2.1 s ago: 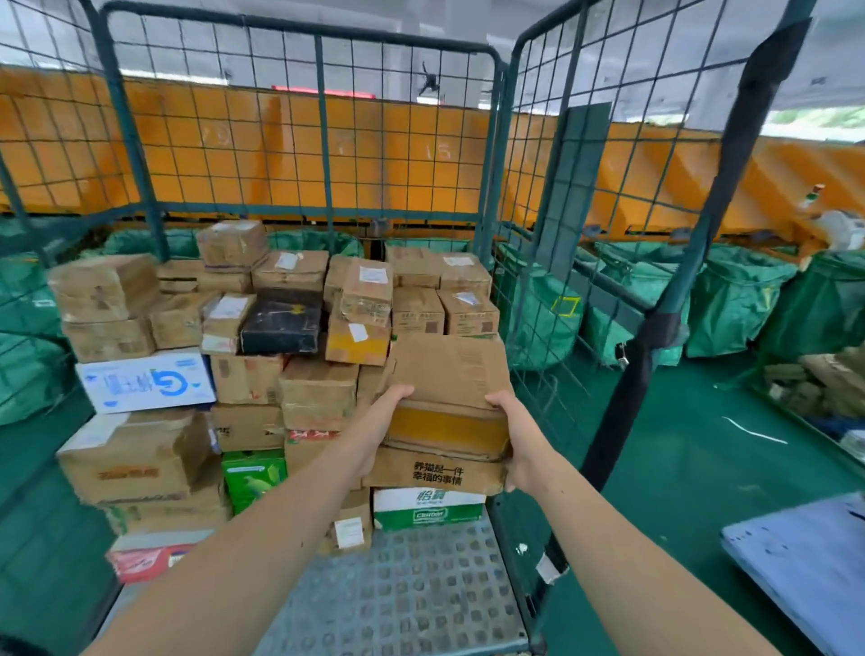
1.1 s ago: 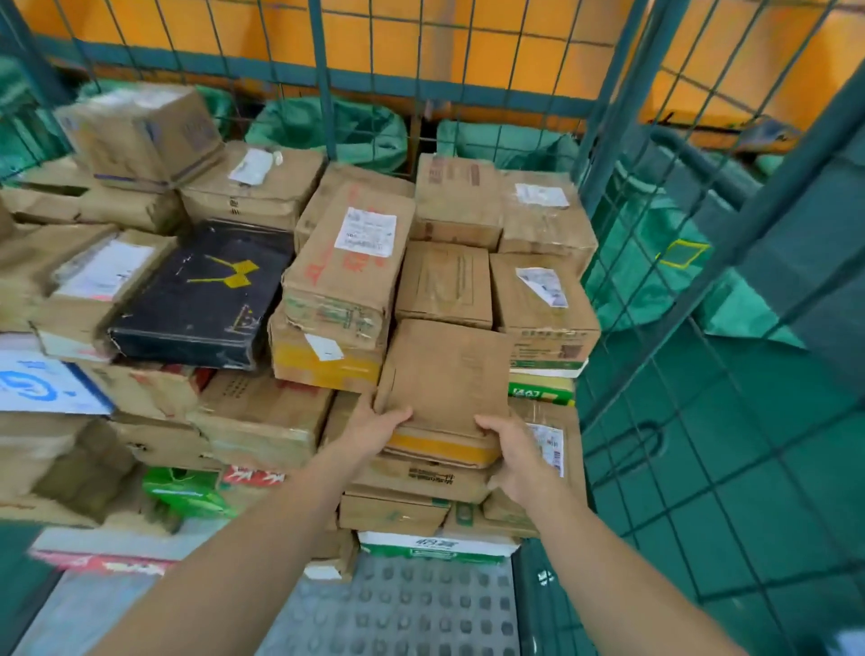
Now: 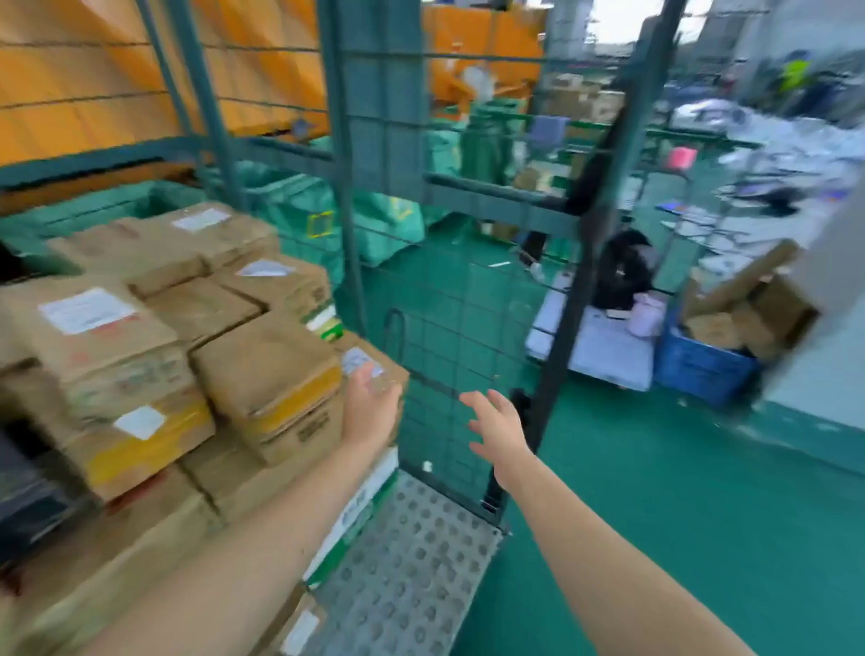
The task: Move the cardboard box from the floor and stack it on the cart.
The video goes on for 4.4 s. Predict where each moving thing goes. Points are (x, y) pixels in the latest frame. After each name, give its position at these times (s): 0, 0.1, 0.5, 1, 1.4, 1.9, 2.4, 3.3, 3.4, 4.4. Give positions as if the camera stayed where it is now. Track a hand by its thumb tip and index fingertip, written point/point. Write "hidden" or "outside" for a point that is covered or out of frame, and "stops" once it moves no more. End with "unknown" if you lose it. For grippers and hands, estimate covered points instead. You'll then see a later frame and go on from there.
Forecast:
left hand: (400, 378)/(377, 362) (458, 403)/(440, 384) outside unknown
right hand: (461, 396)/(484, 393) (522, 423)/(547, 418) outside unknown

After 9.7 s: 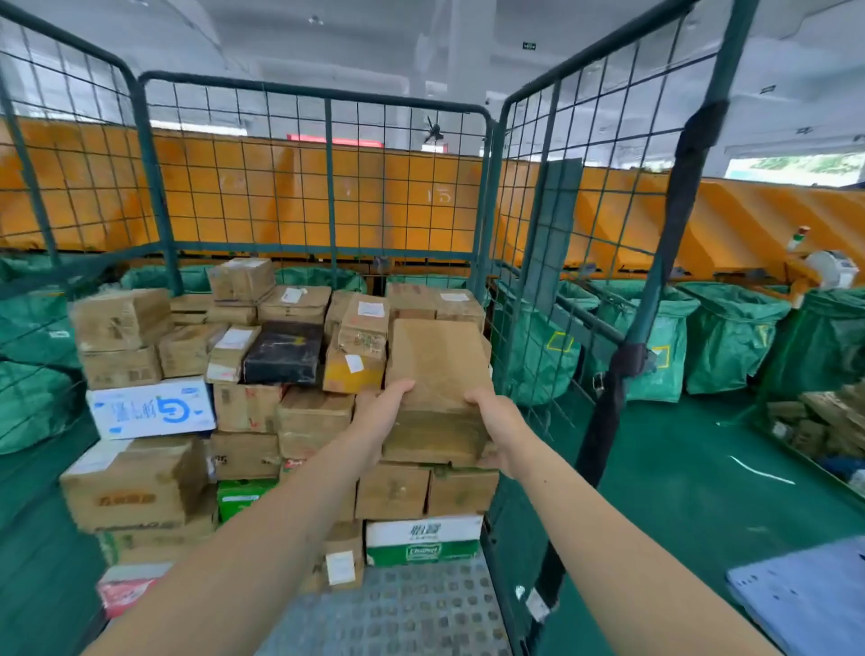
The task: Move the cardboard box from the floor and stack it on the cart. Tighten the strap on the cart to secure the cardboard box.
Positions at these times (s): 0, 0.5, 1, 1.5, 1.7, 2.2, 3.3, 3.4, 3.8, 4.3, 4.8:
small plain brown cardboard box: (437, 388) (437, 322) (420, 305) (413, 302) (412, 303) (409, 317) stops
left hand: (419, 370)/(396, 393) (423, 313)/(410, 323) (407, 299)/(401, 302) (405, 303)/(400, 303) (401, 303)/(392, 305) (352, 351)/(345, 350) outside outside outside outside (22, 559)/(18, 565)
right hand: (465, 394)/(470, 402) (452, 316)/(462, 328) (434, 299)/(436, 312) (424, 311)/(424, 311) (423, 309)/(426, 308) (387, 341)/(391, 335) outside outside outside outside (43, 571)/(46, 572)

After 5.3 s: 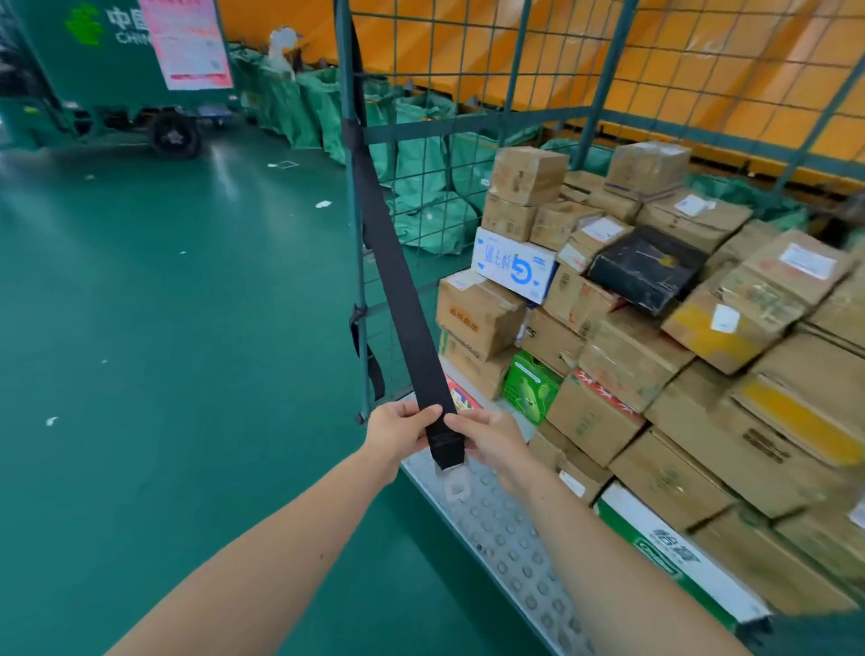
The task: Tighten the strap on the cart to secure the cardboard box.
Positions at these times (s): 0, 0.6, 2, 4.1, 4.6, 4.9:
black strap with metal tongue: (403, 300) (407, 288) (489, 280) (553, 315) (527, 303) (500, 285)
left hand: (440, 410)/(440, 416) (463, 398)/(461, 415) (622, 372)/(650, 392) (627, 365)/(621, 372) (617, 368)/(630, 376) (622, 376)/(641, 381)
right hand: (443, 420)/(446, 421) (483, 467)/(487, 471) (680, 431)/(672, 426) outside outside (725, 492)/(732, 516)

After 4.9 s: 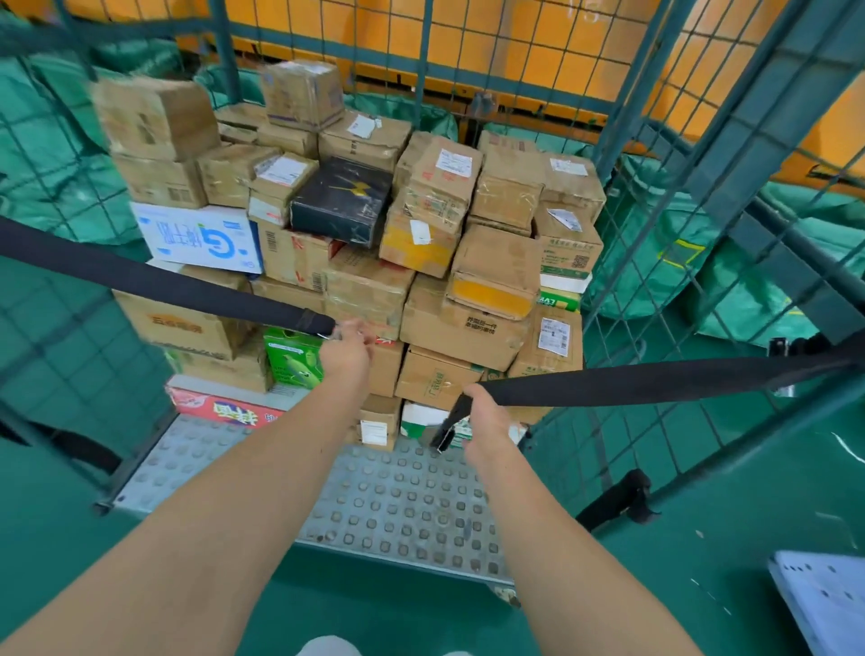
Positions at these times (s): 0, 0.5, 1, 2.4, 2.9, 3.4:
black strap with metal tongue: (155, 284) (20, 292) outside outside outside outside
black strap with metal buckle: (642, 384) (523, 364) (444, 389) (461, 375) (457, 418) (468, 596)
left hand: (349, 327)/(366, 324) (304, 323)/(290, 327) (204, 260)/(221, 277) (256, 258)/(273, 270) (267, 311)/(288, 322) (230, 448)/(257, 467)
right hand: (460, 387)/(472, 400) (317, 365)/(349, 340) (302, 326)/(305, 307) (303, 259)/(299, 265) (315, 304)/(298, 314) (307, 471)/(263, 512)

